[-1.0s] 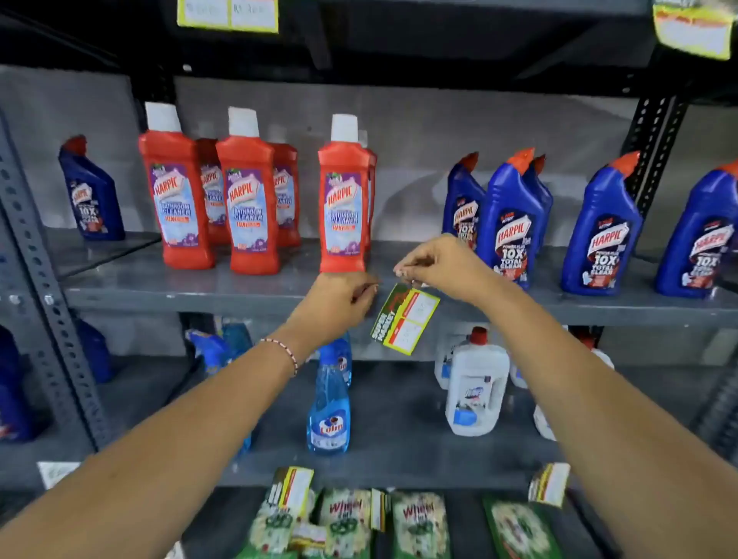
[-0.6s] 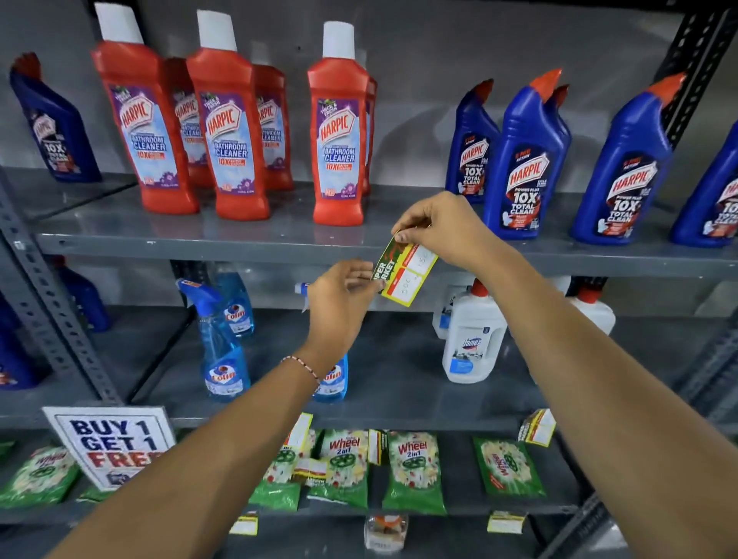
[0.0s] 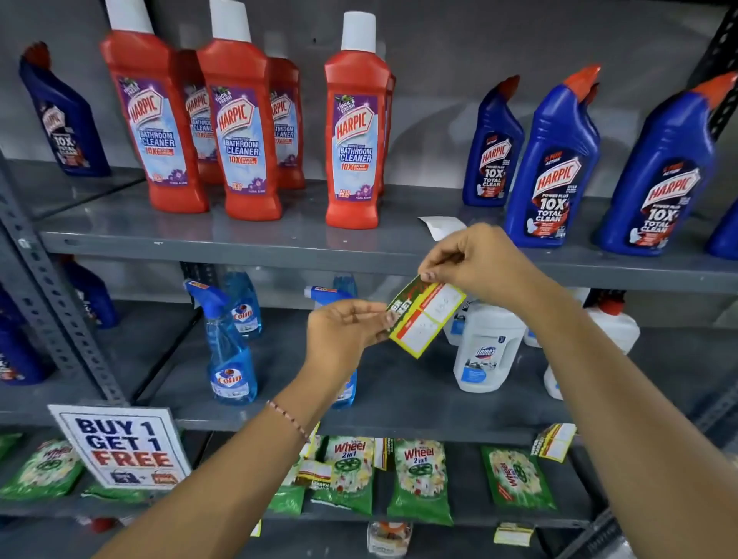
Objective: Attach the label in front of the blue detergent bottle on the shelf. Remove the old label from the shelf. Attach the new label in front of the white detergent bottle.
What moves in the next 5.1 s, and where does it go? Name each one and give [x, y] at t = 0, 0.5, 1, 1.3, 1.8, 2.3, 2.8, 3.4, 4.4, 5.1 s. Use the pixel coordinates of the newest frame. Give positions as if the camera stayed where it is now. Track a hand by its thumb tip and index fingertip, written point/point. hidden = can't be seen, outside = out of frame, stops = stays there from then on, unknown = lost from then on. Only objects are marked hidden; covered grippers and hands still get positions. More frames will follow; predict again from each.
yellow and green price label marked 300/150: [424, 313] [290, 297] [264, 286] [266, 284] [240, 282] [240, 282] [240, 282] [240, 282] [240, 282] hidden
yellow and green price label with white back: [443, 227] [443, 227] [443, 227] [443, 227] [443, 227] [443, 227] [453, 232] [448, 247] [605, 296] [588, 293]
left hand: [393, 318]/[386, 314] [254, 270]/[240, 259] [220, 255]/[204, 251] [216, 250]/[200, 238] [334, 238]/[337, 229] [400, 239]/[416, 213] [419, 222]/[433, 223] [400, 244]/[435, 234] [601, 268]/[600, 268] [560, 382]/[572, 381]
right hand: [427, 275]/[422, 274] [317, 279]/[316, 282] [283, 264]/[286, 267] [285, 260]/[299, 270] [449, 222]/[452, 223] [435, 266]/[447, 225] [457, 232]/[468, 213] [478, 252]/[475, 251] [638, 277]/[648, 273] [609, 366]/[616, 364]

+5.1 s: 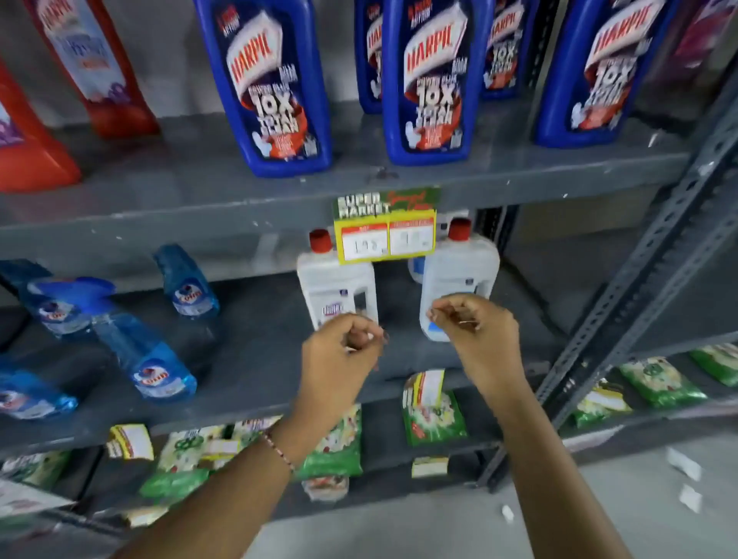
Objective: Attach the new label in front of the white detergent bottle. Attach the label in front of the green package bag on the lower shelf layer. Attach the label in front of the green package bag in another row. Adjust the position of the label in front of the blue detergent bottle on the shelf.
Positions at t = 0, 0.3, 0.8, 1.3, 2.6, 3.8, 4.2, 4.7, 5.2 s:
yellow and green price label: [424, 388] [422, 390] [418, 401] [409, 403] [400, 406] [400, 406] [400, 406] hidden hidden
yellow and green price label: [131, 441] [131, 441] [131, 441] [131, 441] [114, 446] [81, 461] outside stops
left hand: [376, 341]/[380, 340] [407, 433]/[400, 427] [402, 411]/[410, 409] [391, 401]/[394, 401] [117, 466]/[119, 468] [84, 440]/[70, 450] outside outside outside
right hand: [432, 311]/[434, 308] [418, 385]/[409, 372] [416, 391]/[412, 389] [421, 396]/[421, 393] [126, 448]/[128, 439] [120, 436]/[137, 437] outside outside outside

